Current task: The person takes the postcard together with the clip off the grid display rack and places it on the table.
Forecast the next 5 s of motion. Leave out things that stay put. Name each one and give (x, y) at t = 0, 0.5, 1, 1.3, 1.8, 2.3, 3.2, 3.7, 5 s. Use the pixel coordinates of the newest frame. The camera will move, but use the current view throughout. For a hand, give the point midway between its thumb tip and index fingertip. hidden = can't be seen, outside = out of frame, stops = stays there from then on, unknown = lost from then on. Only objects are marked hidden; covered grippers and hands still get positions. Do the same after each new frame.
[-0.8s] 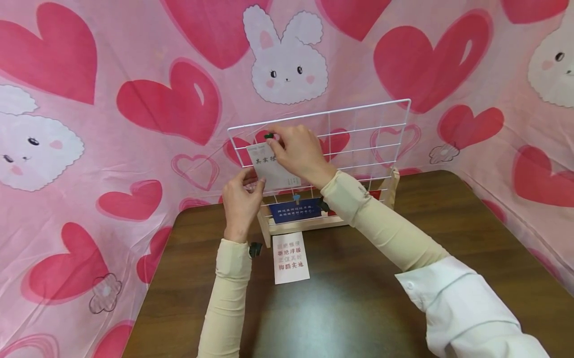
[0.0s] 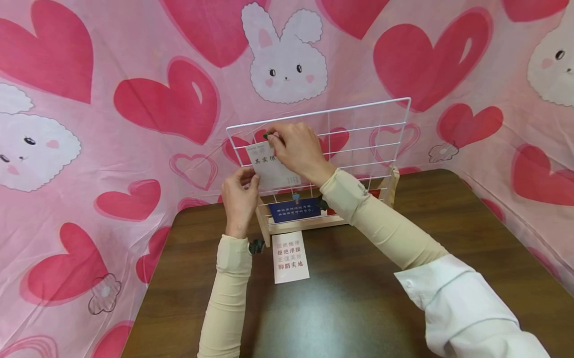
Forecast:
white postcard with black text: (272, 166) (272, 166) (271, 167) (272, 167) (272, 167) (275, 168) (287, 181) (294, 186) (312, 207)
green heart clip: (267, 137) (266, 137) (263, 139) (262, 136) (264, 133) (272, 134) (303, 142) (317, 150) (340, 169)
left hand: (256, 172) (254, 171) (254, 172) (254, 172) (255, 174) (257, 178) (267, 190) (274, 196) (292, 216)
right hand: (266, 135) (264, 135) (262, 137) (260, 133) (262, 129) (273, 130) (304, 140) (317, 147) (341, 168)

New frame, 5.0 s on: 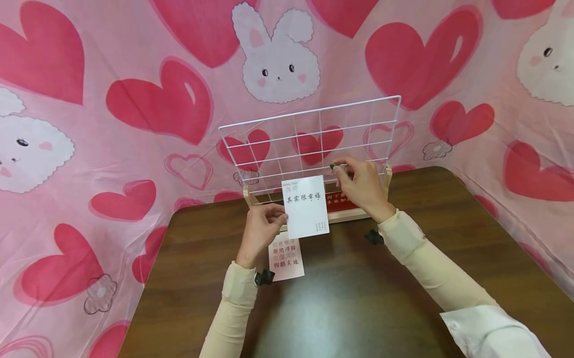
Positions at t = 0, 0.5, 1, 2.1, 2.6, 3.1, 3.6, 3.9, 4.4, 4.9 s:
white postcard with black text: (306, 206) (309, 215) (310, 218) (316, 228) (318, 234) (319, 238) (320, 241) stops
green heart clip: (333, 168) (339, 174) (345, 180) (364, 187) (372, 189) (381, 191) (389, 194) (398, 196) (403, 200) (403, 211)
left hand: (286, 214) (290, 222) (292, 226) (298, 235) (302, 240) (304, 244) stops
right hand: (333, 166) (341, 173) (348, 177) (369, 185) (376, 189) (385, 189) (396, 193) (403, 195) (408, 199) (408, 209)

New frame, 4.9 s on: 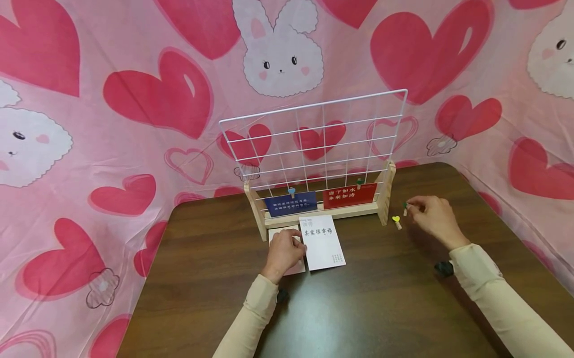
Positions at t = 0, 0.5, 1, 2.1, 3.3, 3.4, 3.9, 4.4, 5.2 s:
green heart clip: (406, 208) (407, 219) (405, 218) (406, 220) (407, 222) (407, 222) (407, 222) (407, 222) hidden
left hand: (303, 244) (304, 243) (303, 245) (304, 246) (306, 238) (306, 236) (310, 226) (313, 218) (320, 211)
right hand: (411, 206) (411, 217) (409, 217) (412, 213) (403, 208) (402, 207) (396, 199) (382, 189) (366, 184)

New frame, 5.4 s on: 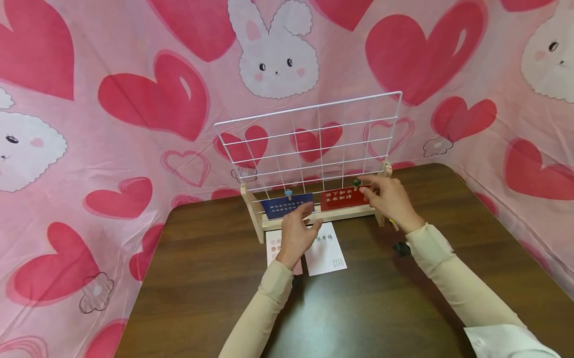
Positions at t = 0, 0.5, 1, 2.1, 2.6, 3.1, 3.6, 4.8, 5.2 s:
red postcard: (345, 198) (345, 198) (345, 198) (344, 199) (344, 201) (345, 203) (347, 208) (362, 227) (366, 231)
green heart clip: (356, 184) (356, 184) (357, 184) (356, 185) (356, 185) (357, 184) (360, 185) (408, 187) (419, 202)
left hand: (318, 212) (322, 209) (325, 206) (323, 201) (324, 201) (323, 201) (323, 206) (336, 223) (341, 229)
right hand: (361, 184) (359, 183) (358, 182) (359, 182) (360, 181) (361, 179) (364, 182) (415, 183) (424, 198)

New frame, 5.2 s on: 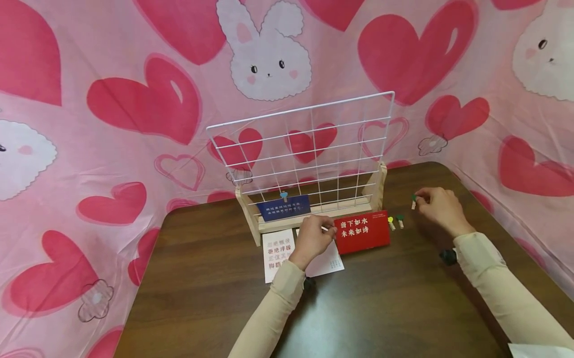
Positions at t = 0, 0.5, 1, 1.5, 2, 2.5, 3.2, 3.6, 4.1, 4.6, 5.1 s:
red postcard: (362, 232) (365, 234) (368, 239) (371, 240) (372, 242) (373, 244) (371, 244) (357, 249) stops
green heart clip: (414, 201) (416, 209) (414, 212) (412, 213) (410, 215) stops
left hand: (337, 230) (340, 232) (341, 234) (342, 235) (343, 238) (343, 239) (341, 238) (332, 229) (319, 221) (294, 213) (271, 211)
right hand: (420, 197) (422, 205) (418, 210) (417, 211) (414, 213) (413, 215) (413, 215) (412, 214) (403, 207) (376, 206) (337, 202)

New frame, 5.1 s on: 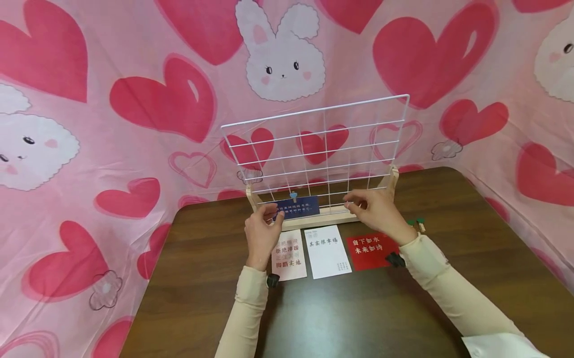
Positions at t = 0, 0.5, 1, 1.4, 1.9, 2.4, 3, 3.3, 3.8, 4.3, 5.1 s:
dark blue postcard: (296, 208) (296, 208) (293, 208) (292, 208) (291, 208) (289, 208) (288, 209) (289, 210) (292, 214) (295, 217) (308, 222)
light blue heart clip: (294, 196) (294, 196) (294, 196) (294, 196) (294, 196) (294, 195) (293, 197) (295, 197) (296, 195) (305, 191) (336, 188)
left hand: (280, 210) (271, 210) (269, 209) (271, 210) (274, 211) (274, 209) (270, 210) (269, 211) (269, 214) (270, 218) (282, 224)
right hand: (347, 204) (321, 199) (313, 197) (307, 195) (298, 194) (292, 192) (294, 192) (294, 193) (296, 192) (305, 189) (338, 185)

